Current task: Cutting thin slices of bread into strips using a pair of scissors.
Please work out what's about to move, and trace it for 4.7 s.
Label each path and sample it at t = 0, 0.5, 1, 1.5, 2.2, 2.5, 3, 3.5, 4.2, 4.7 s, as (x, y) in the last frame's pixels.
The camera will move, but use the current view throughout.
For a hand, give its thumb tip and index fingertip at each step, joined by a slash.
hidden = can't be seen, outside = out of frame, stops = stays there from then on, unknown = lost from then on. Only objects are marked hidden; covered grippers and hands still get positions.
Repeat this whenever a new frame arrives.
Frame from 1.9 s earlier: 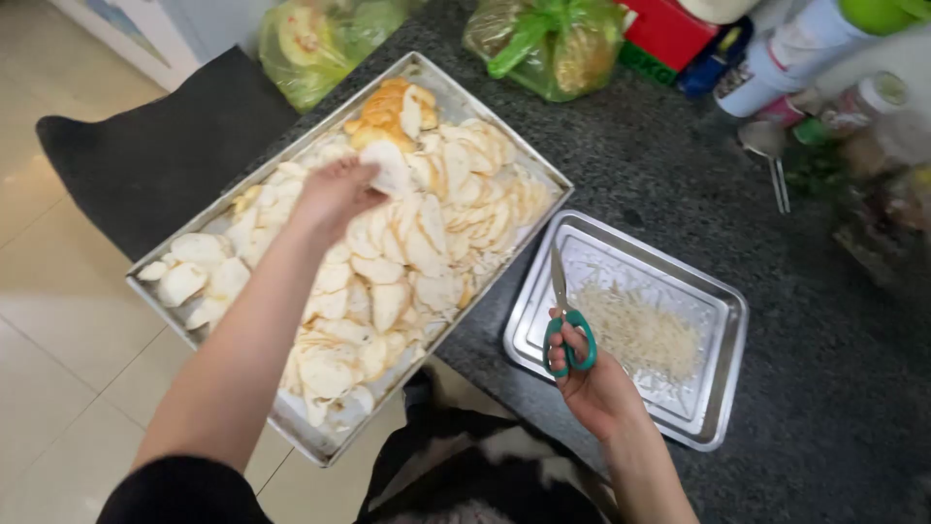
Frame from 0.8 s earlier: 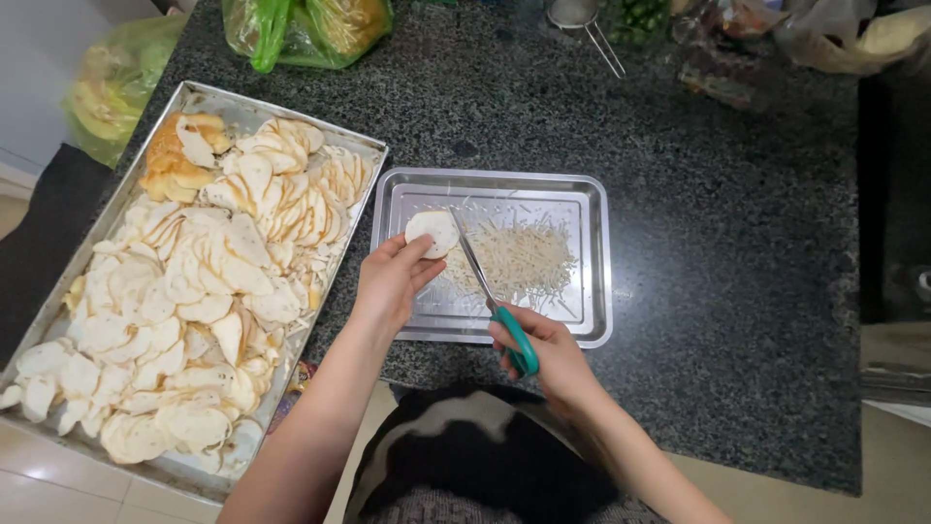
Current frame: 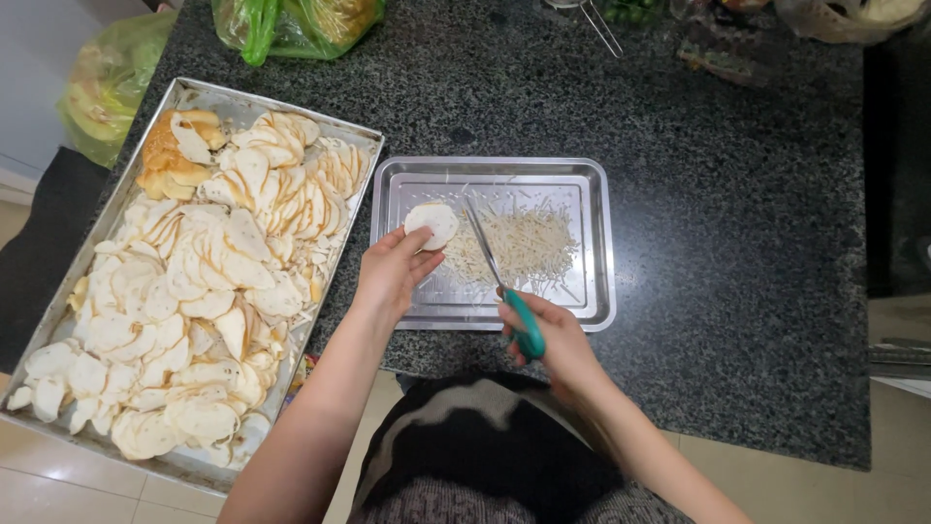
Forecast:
teal-handled scissors: (503, 290) (497, 286) (496, 287) (497, 282) (497, 283) (500, 280) (497, 280) (500, 279) (498, 276) (506, 271)
left hand: (426, 231)/(417, 229) (434, 225)/(425, 222) (440, 225)/(430, 222) stops
right hand: (496, 308)/(502, 296) (494, 303)/(497, 292) (488, 307)/(496, 291) (494, 296)/(497, 290) (490, 303)/(498, 286) (497, 292)/(501, 286) (494, 294)/(498, 286) (491, 297)/(500, 283) (494, 291)/(498, 282) (498, 284)/(502, 279)

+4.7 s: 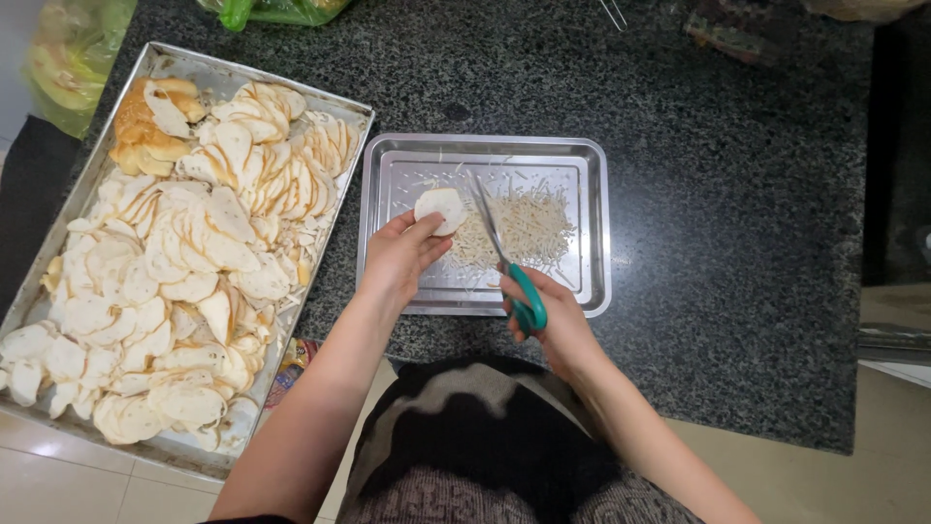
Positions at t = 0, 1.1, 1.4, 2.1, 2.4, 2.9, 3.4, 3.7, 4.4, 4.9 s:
teal-handled scissors: (506, 263) (495, 267) (491, 269) (489, 273) (504, 264) (488, 271) (499, 267) (491, 272) stops
right hand: (499, 277)/(502, 271) (488, 284)/(492, 273) (487, 287)/(490, 275) (480, 295)/(489, 274) (498, 276)/(499, 273) (483, 290)/(487, 279) (493, 283)/(498, 275) (487, 288)/(490, 280) (483, 290)/(488, 279) (483, 297)/(490, 279)

